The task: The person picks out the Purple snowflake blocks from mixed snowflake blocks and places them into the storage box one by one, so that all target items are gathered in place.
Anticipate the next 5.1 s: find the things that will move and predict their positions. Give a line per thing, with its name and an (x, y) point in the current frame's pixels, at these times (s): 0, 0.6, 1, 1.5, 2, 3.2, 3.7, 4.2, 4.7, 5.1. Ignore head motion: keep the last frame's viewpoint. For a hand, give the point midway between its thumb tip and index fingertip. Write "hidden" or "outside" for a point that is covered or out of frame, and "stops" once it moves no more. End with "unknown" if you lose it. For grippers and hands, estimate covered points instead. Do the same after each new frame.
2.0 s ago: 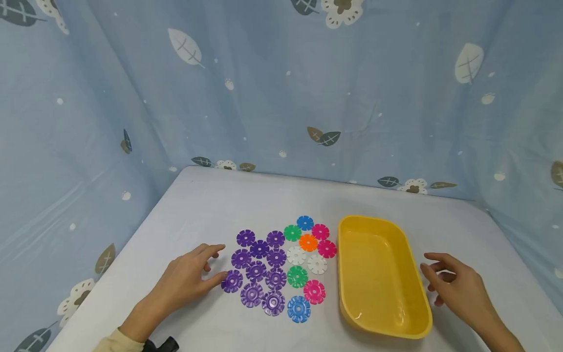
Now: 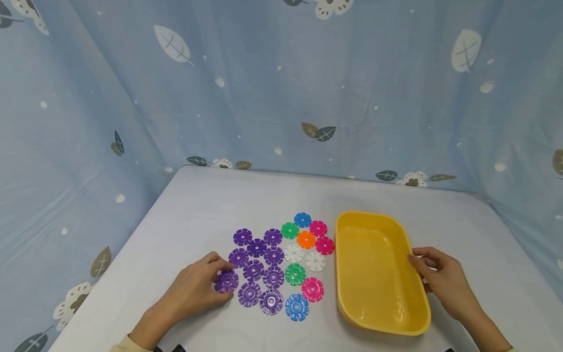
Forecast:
purple snowflake block: (226, 282) (224, 284) (224, 285) (233, 292) (251, 303) (331, 307) (359, 303) (369, 299) (384, 305) (388, 311)
left hand: (230, 285) (228, 288) (228, 288) (236, 297) (257, 312) (339, 316) (365, 313) (376, 310) (391, 315) (396, 322)
right hand: (409, 255) (411, 260) (412, 267) (413, 266) (415, 270) stops

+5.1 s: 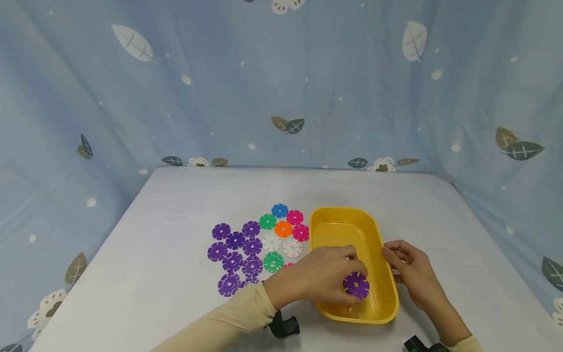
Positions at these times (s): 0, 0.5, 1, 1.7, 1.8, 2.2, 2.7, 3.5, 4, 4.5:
purple snowflake block: (356, 286) (364, 290) (369, 300) (371, 306) (371, 305) (369, 306) (367, 305) stops
left hand: (364, 294) (371, 301) (375, 309) (377, 314) (376, 313) (375, 312) (375, 312) (378, 304) (377, 299) (371, 309)

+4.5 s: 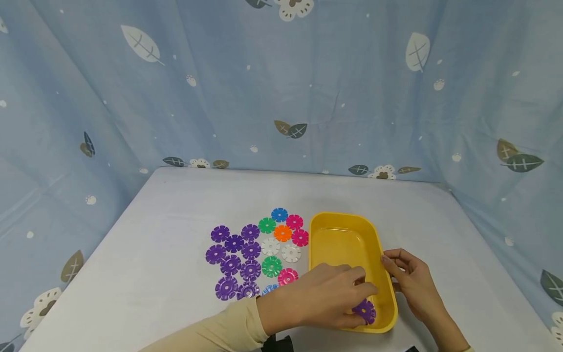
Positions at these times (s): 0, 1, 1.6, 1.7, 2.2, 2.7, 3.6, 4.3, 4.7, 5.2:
left hand: (369, 316) (357, 346) (346, 351) outside outside outside (270, 337) (231, 321) (217, 308) (205, 291)

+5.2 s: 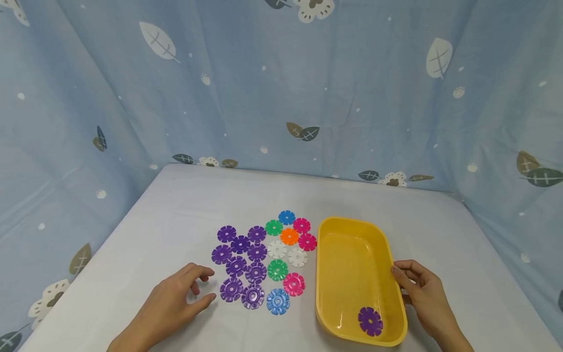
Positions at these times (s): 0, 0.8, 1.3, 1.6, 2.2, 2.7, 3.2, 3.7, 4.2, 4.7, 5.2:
purple snowflake block: (222, 254) (222, 254) (222, 254) (222, 254) (221, 253) (220, 253) (218, 256) (215, 259) (211, 261) (210, 270) (215, 282)
left hand: (210, 291) (211, 267) (216, 264) (220, 258) (220, 254) (220, 252) (221, 260) (217, 265) (214, 265) (213, 274) (217, 287)

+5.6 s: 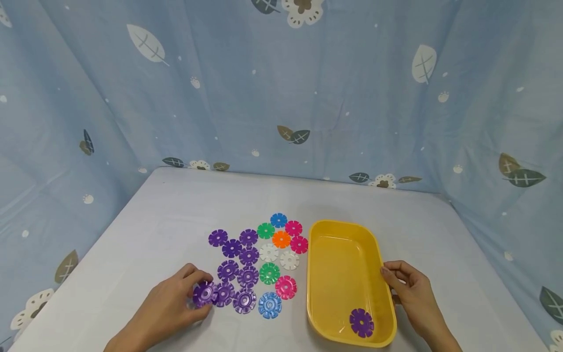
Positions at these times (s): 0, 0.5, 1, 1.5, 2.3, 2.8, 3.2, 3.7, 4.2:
purple snowflake block: (205, 294) (206, 304) (215, 314) (232, 326) (270, 337) (291, 340) (313, 346) (329, 331) (342, 319)
left hand: (208, 299) (211, 311) (221, 322) (239, 335) (280, 347) (301, 351) outside (338, 344) (349, 330)

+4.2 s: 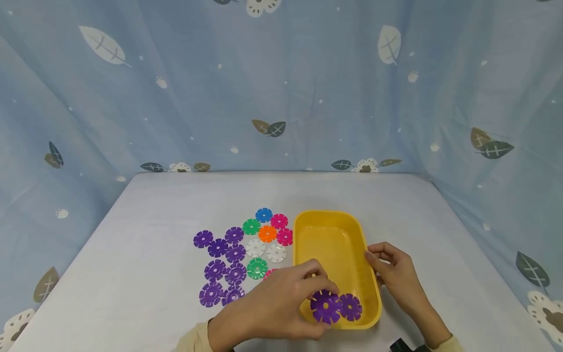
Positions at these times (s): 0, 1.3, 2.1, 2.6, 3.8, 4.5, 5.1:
purple snowflake block: (325, 306) (338, 264) (348, 259) (348, 266) (346, 277) stops
left hand: (333, 316) (344, 273) (350, 268) (350, 275) (347, 283) stops

